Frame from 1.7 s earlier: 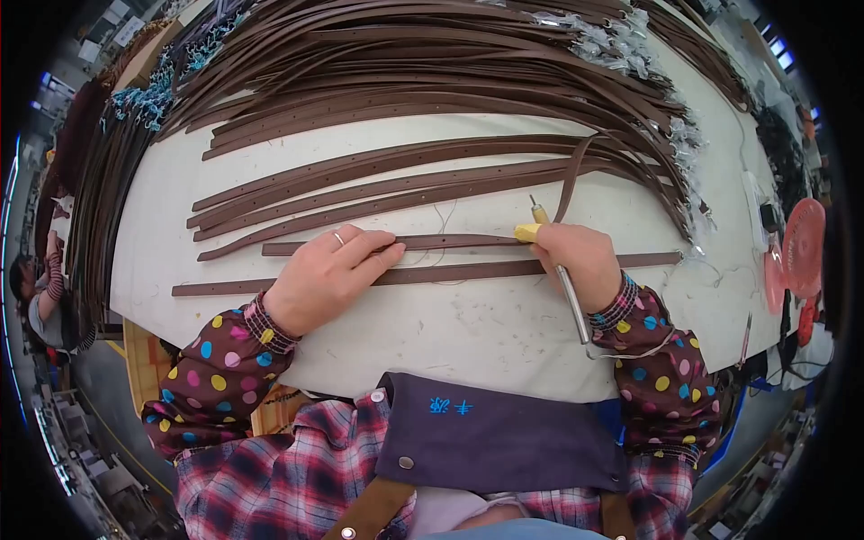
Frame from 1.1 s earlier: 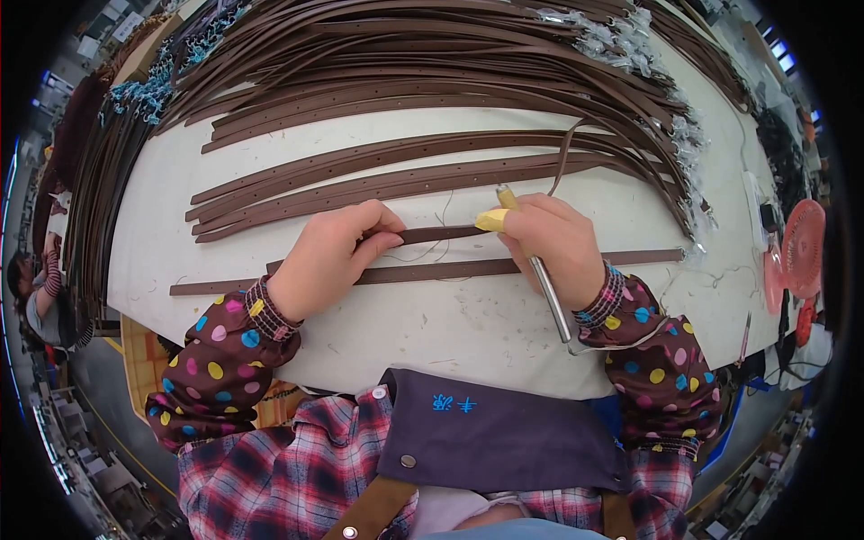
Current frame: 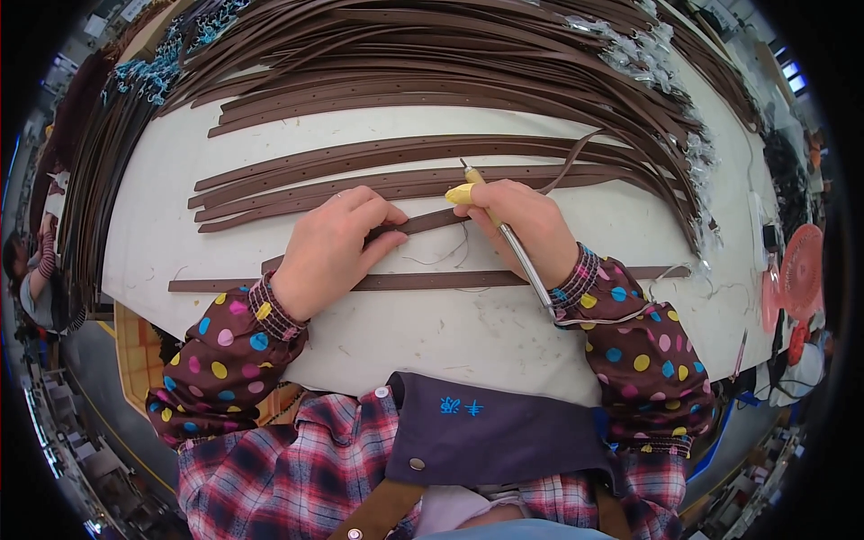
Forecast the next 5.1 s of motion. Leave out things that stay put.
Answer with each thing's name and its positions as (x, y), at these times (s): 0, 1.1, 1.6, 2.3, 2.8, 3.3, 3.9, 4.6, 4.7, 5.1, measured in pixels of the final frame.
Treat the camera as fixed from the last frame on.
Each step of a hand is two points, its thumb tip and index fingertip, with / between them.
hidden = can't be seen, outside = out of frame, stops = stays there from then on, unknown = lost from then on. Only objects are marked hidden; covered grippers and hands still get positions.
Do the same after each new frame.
brown leather belt strap: (437, 219) (458, 243) (446, 248) (441, 250) (425, 250) (419, 251) (415, 253) (418, 250) (421, 243) (416, 237)
corded silver and yellow heat pen: (509, 235) (550, 254) (540, 262) (529, 242) (488, 201) (489, 210) (482, 217) (498, 220) (511, 233) (494, 208)
left hand: (397, 239)/(391, 221) (388, 258)/(386, 242) (390, 261)/(382, 246) (389, 263)/(379, 246) (392, 260)/(385, 248) (391, 242)/(376, 235) (398, 234)/(384, 236) (393, 257)/(384, 238) (391, 258)/(386, 239) (385, 235)/(384, 227)
right hand: (467, 214)/(465, 198) (505, 245)/(488, 227) (490, 259)/(468, 234) (482, 247)/(455, 224) (427, 216)/(445, 213) (429, 228)/(447, 216) (426, 231)/(449, 224) (431, 228)/(455, 221) (435, 228)/(464, 220) (427, 217)/(453, 204)

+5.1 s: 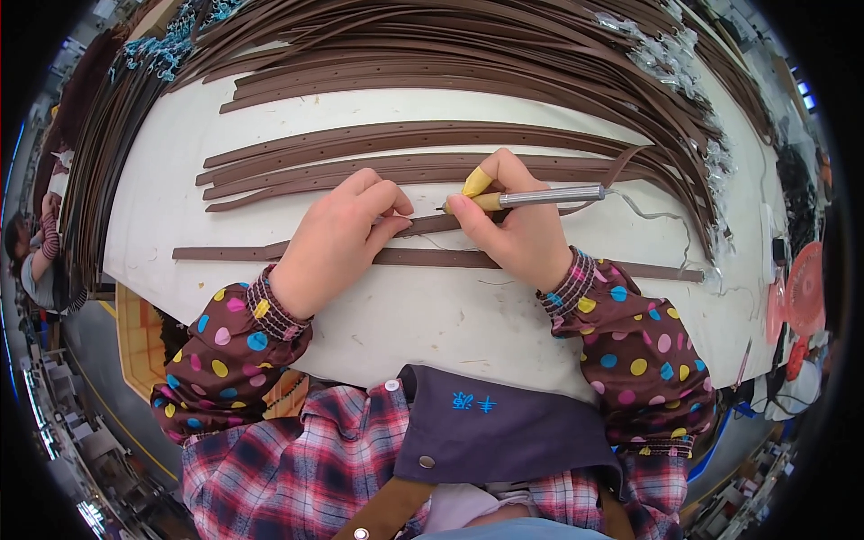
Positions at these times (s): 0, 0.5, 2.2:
corded silver and yellow heat pen: (518, 198) (509, 186) (498, 199)
left hand: (404, 221)/(402, 212) (407, 247)/(401, 228) (406, 225)/(391, 221)
right hand: (450, 204)/(477, 193) (445, 201)/(468, 198) (439, 214)/(459, 204)

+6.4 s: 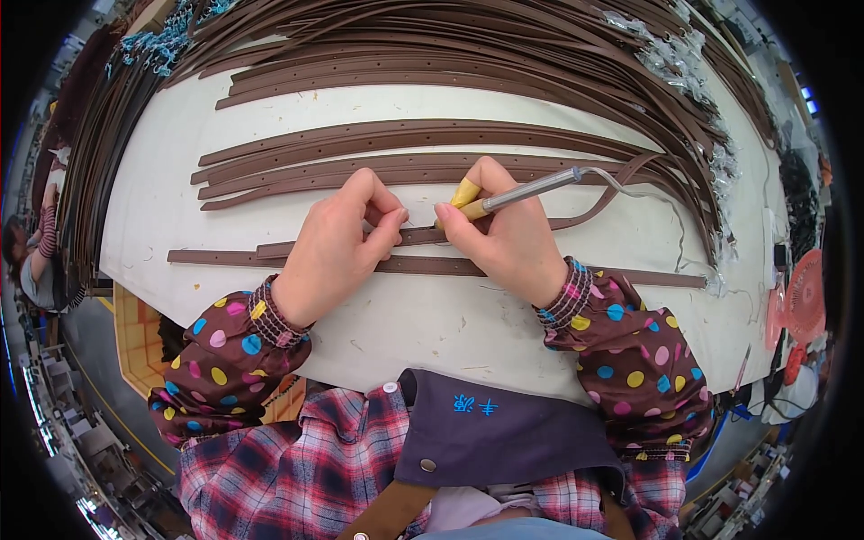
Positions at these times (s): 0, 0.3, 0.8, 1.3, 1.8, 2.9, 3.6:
brown leather belt strap: (428, 236) (427, 235) (427, 236) (444, 234) (452, 236) (446, 218) (445, 222)
corded silver and yellow heat pen: (501, 200) (499, 199) (499, 200) (530, 199) (529, 193) (509, 234) (508, 235)
right hand: (440, 211)/(466, 206) (439, 212)/(466, 207) (440, 211)/(465, 207) (458, 201)/(484, 199) (464, 198)/(486, 199) (468, 213)/(471, 196) (467, 214)/(469, 199)

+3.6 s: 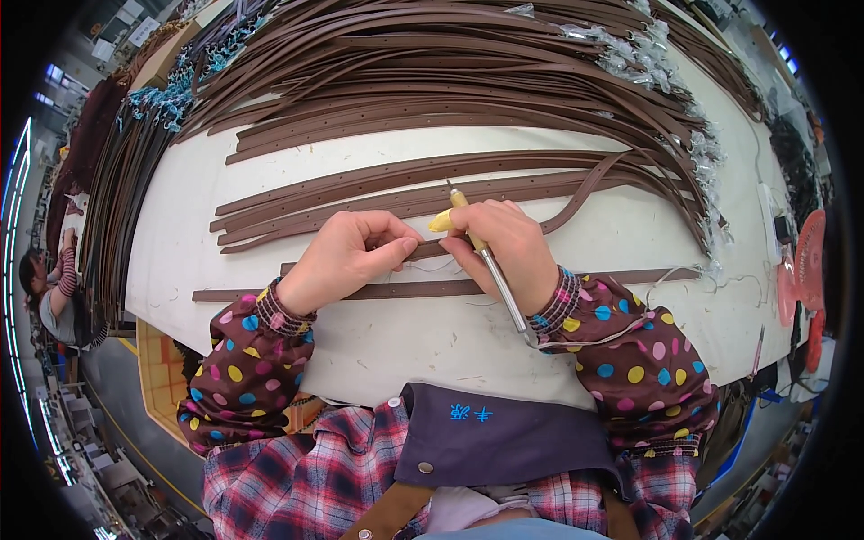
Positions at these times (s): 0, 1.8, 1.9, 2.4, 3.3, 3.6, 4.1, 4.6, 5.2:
brown leather belt strap: (431, 250) (425, 252) (426, 252) (428, 252) (423, 250) (421, 250) (414, 255) (404, 249) (394, 251)
corded silver and yellow heat pen: (486, 255) (482, 261) (483, 261) (483, 261) (484, 256) (483, 255) (476, 260) (472, 222) (457, 219)
left hand: (412, 240)/(415, 244) (409, 244)/(415, 248) (408, 244)/(414, 248) (411, 244)/(416, 249) (402, 246)/(406, 234) (382, 266)/(382, 232) (364, 262)/(366, 257) (373, 265)/(369, 251) (378, 264)/(368, 261)
right hand: (449, 241)/(446, 227) (445, 243)/(445, 233) (446, 244)/(444, 231) (444, 243)/(447, 232) (447, 239)/(446, 229) (447, 238)/(446, 228) (438, 237)/(434, 230) (408, 230)/(400, 216) (400, 238)/(425, 231)

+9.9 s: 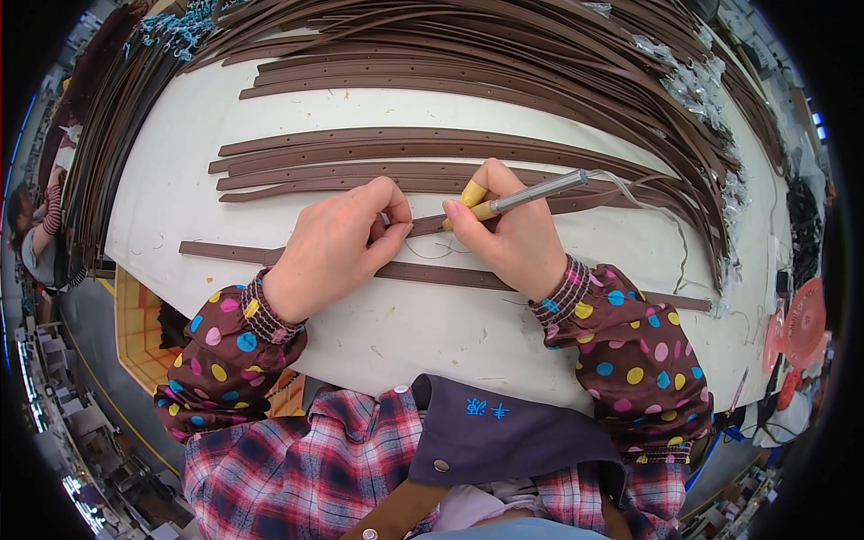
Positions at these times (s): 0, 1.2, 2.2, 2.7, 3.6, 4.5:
brown leather belt strap: (429, 225) (462, 216) (486, 229) (487, 231) (484, 234) (499, 212)
corded silver and yellow heat pen: (508, 202) (536, 240) (556, 250) (559, 261) (556, 263) (570, 249)
left hand: (401, 229)/(392, 219) (426, 229)/(410, 218) (439, 232)/(428, 224) (432, 212)/(430, 220) (431, 215)/(434, 231) (363, 216)/(363, 202)
right hand: (446, 209)/(474, 205) (494, 216)/(504, 208) (518, 235)/(531, 221) (519, 241)/(534, 229) (516, 240)/(530, 233) (528, 226)/(548, 213)

